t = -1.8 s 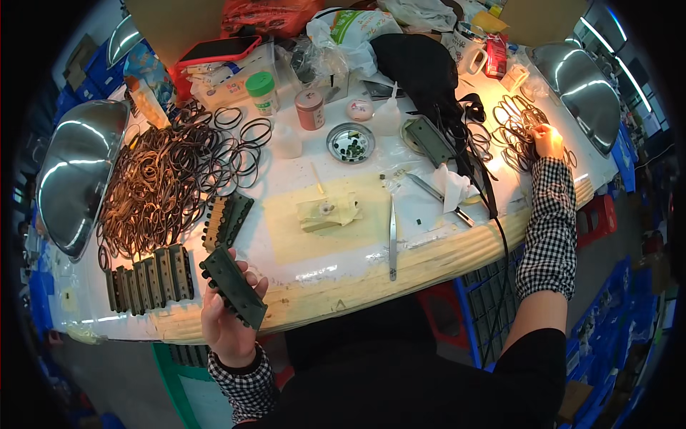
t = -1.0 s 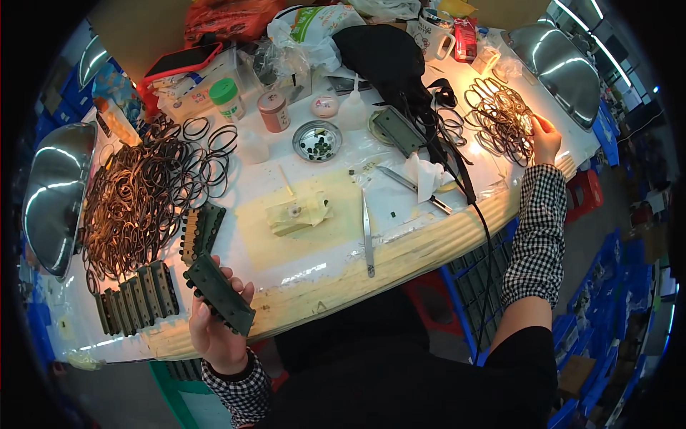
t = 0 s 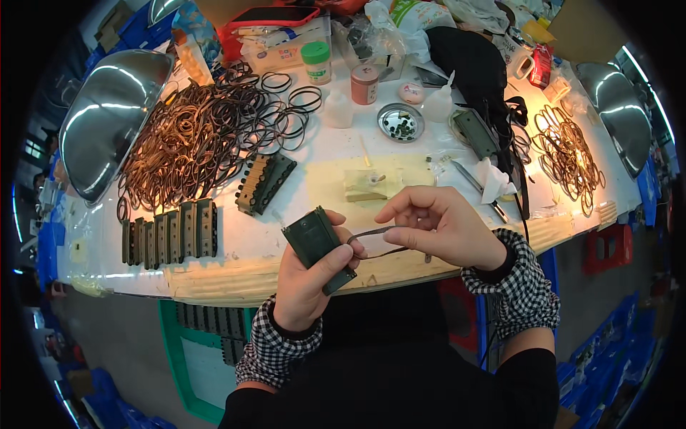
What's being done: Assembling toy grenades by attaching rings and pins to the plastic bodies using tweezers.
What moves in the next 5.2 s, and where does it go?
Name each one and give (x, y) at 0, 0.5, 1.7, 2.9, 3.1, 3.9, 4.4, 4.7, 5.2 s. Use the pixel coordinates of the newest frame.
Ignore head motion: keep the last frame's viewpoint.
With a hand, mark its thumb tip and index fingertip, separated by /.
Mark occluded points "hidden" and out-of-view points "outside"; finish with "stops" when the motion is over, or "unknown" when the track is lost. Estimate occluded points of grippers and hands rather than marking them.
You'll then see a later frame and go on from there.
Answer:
dark green plastic toy chassis: (318, 248) (315, 241) (319, 246) (348, 271) (341, 262) (349, 247) (352, 255) (355, 248) (361, 246)
black rubber track ring: (379, 242) (375, 244) (400, 235) (396, 238) (395, 242) (364, 250) (363, 244) (369, 242) (371, 241)
left hand: (345, 250)/(337, 217) (338, 238)/(335, 210) (283, 220)/(335, 200) (340, 288)/(337, 259) (332, 269)/(324, 242) (344, 244)/(356, 222) (342, 242)/(357, 224) (350, 239)/(364, 224) (356, 240)/(364, 222)
right hand: (390, 233)/(389, 231) (388, 224)/(387, 229) (404, 212)/(401, 205) (403, 218)/(393, 209) (397, 222)/(391, 212) (373, 228)/(372, 226) (370, 232)/(373, 231) (377, 234)/(381, 231) (383, 234)/(388, 230)

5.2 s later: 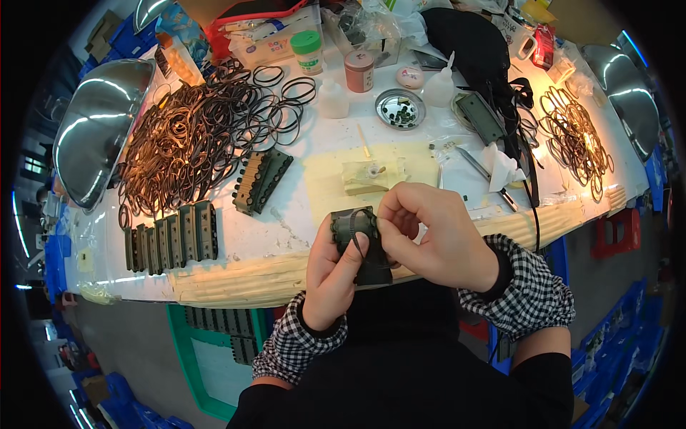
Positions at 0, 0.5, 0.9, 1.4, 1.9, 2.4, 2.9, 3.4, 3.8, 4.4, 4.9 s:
dark green plastic toy chassis: (362, 243) (350, 238) (358, 250) (359, 244) (355, 246) (358, 255) (343, 243) (336, 242) (332, 237) (332, 234) (318, 244)
black rubber track ring: (373, 238) (369, 243) (359, 241) (368, 247) (353, 242) (340, 245) (350, 250) (361, 245) (358, 237) (356, 230) (339, 241)
left hand: (357, 237)/(365, 217) (352, 238)/(353, 215) (344, 239)/(356, 212) (350, 238)/(359, 213) (339, 236)/(351, 208) (329, 240)/(362, 225) (343, 252)/(349, 222) (350, 238)/(349, 214) (349, 235)/(346, 208) (352, 240)/(346, 213) (329, 252)/(336, 227)
right hand: (386, 229)/(390, 225) (380, 230)/(375, 216) (380, 233)/(372, 218) (382, 239)/(375, 224) (377, 238)/(363, 219) (381, 240)/(358, 224) (378, 251)/(362, 230) (364, 242)/(370, 246) (361, 245)/(373, 249) (360, 239)/(376, 243) (345, 254)/(362, 256)

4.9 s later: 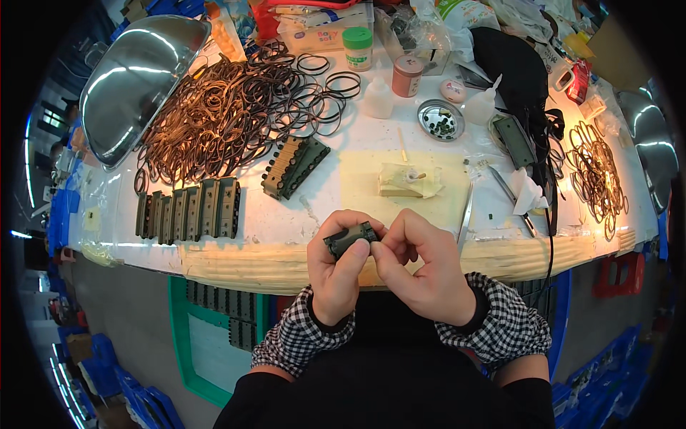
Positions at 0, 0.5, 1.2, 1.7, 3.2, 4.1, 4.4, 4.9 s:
dark green plastic toy chassis: (350, 238) (341, 236) (337, 234) (338, 240) (345, 231) stops
black rubber track ring: (372, 238) (366, 244) (358, 246) (360, 247) (353, 229) (353, 229) (356, 230) (358, 232)
left hand: (361, 247)/(370, 224) (348, 242)/(366, 230) (343, 237)/(360, 231) (347, 246)/(361, 236) (315, 208)/(335, 202) (322, 206)/(338, 203) stops
right hand: (376, 252)/(392, 256) (364, 258)/(379, 256) (360, 259)/(376, 261) (358, 265)/(376, 264) (391, 272)/(376, 258) (385, 267)/(384, 256) (393, 269)/(388, 258) (403, 275)/(392, 264)

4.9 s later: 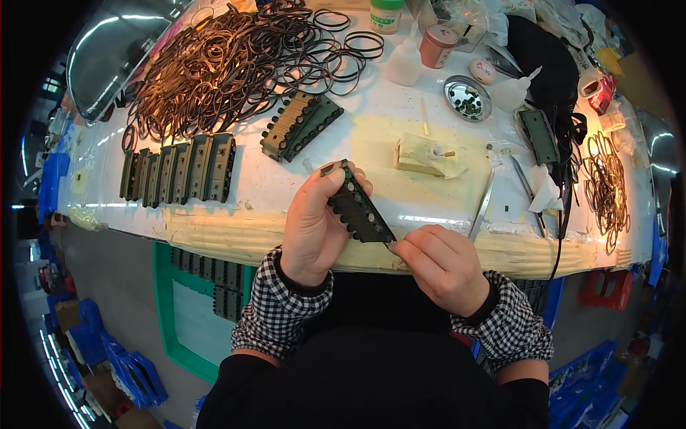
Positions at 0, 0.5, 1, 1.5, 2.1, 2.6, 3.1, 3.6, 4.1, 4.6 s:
dark green plastic toy chassis: (357, 206) (357, 204) (355, 206) (351, 208) (352, 208) (350, 209) (359, 211) (365, 204) (392, 227) (393, 231)
black rubber track ring: (369, 207) (367, 206) (365, 205) (357, 208) (363, 204) (366, 206) (386, 205) (389, 215) (397, 227) (397, 231)
thin glue applicator stick: (447, 154) (447, 154) (447, 154) (447, 154) (447, 154) (447, 154) (447, 154) (447, 154) (447, 150) (443, 186)
left hand: (335, 173)/(351, 171) (331, 170)/(348, 171) (328, 172)/(345, 171) (322, 171)/(341, 172) (326, 171)/(340, 167) (343, 193)/(349, 181) (381, 220)/(376, 204) (376, 213)/(378, 193) (381, 189)/(384, 191) (382, 196)/(407, 194)
right hand: (410, 259)/(401, 246) (393, 253)/(396, 248) (388, 249)/(398, 235) (384, 262)/(395, 241) (383, 245)/(399, 240) (383, 243)/(392, 236) (401, 220)/(402, 204) (429, 192)/(430, 182) (452, 161)/(458, 150) (458, 179)/(453, 173)

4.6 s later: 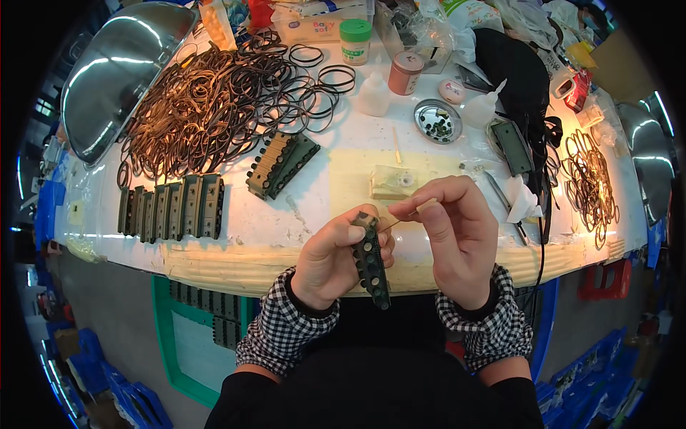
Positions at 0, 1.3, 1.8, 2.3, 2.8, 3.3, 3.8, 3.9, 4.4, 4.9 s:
dark green plastic toy chassis: (370, 258) (370, 260) (369, 257) (369, 260) (366, 255) (329, 243) (341, 247) (344, 246) (347, 242) (347, 241)
black rubber track ring: (373, 258) (374, 260) (373, 257) (372, 260) (370, 255) (333, 242) (344, 246) (348, 245) (352, 240) (354, 239)
metal tweezers: (454, 229) (454, 229) (454, 229) (454, 229) (454, 229) (454, 229) (517, 209) (503, 200) (423, 247) (420, 245)
thin glue applicator stick: (408, 216) (400, 217) (423, 174) (398, 214) (426, 169) (411, 170) stops
left hand: (356, 228)/(381, 223) (355, 228)/(382, 220) (354, 224)/(361, 227) (353, 229)/(375, 220) (348, 224)/(355, 225) (301, 216)/(314, 208) (311, 217)/(325, 211) (318, 217)/(329, 211) (315, 222)/(323, 215) (312, 225)/(324, 217)
right hand: (422, 207)/(419, 202) (424, 204)/(417, 203) (432, 177)/(439, 173) (412, 203)/(405, 202) (435, 167)/(441, 164) (485, 229)/(464, 208) (493, 198)/(490, 186) (485, 202)/(477, 186) (384, 247)/(377, 228) (383, 247)/(378, 230)

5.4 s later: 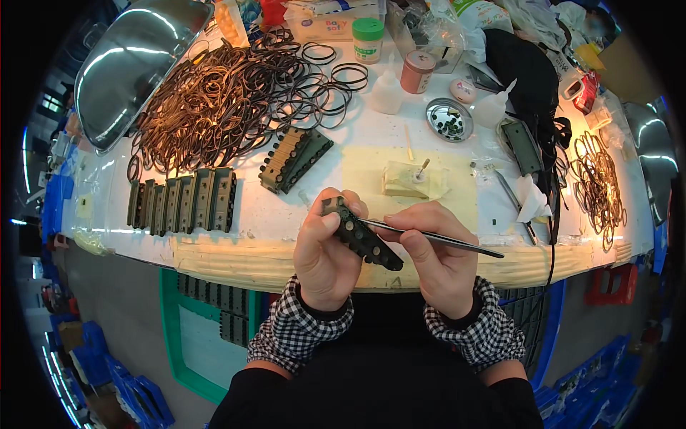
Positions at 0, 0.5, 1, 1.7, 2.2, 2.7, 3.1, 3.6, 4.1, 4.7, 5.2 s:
black rubber track ring: (368, 233) (368, 232) (366, 228) (372, 232) (384, 226) (384, 229) (386, 227) (380, 214) (389, 223) (391, 224) (379, 223)
metal tweezers: (432, 237) (432, 237) (423, 274) (434, 252) (431, 242) (431, 242) (428, 238) (466, 196) (479, 220) (456, 219) (479, 193)
thin glue applicator stick: (423, 166) (423, 166) (423, 166) (423, 166) (423, 166) (423, 166) (423, 166) (423, 166) (428, 213) (415, 217) (430, 184)
left hand: (328, 217)/(339, 211) (328, 217)/(340, 210) (342, 215)/(344, 209) (343, 217)/(348, 204) (381, 237)/(373, 223) (380, 242)/(373, 223) (382, 239)/(373, 223) (377, 224)/(361, 213) (385, 238)/(369, 224) (387, 237)/(372, 222) (376, 238)/(364, 219)
right hand: (398, 238)/(391, 221) (394, 240)/(390, 223) (383, 258)/(382, 236) (404, 247)/(404, 227) (399, 235)/(408, 222) (397, 238)/(407, 227) (399, 236)/(407, 227) (441, 169)/(444, 156) (442, 202)/(440, 199) (427, 209)/(423, 205) (454, 169)/(444, 168)

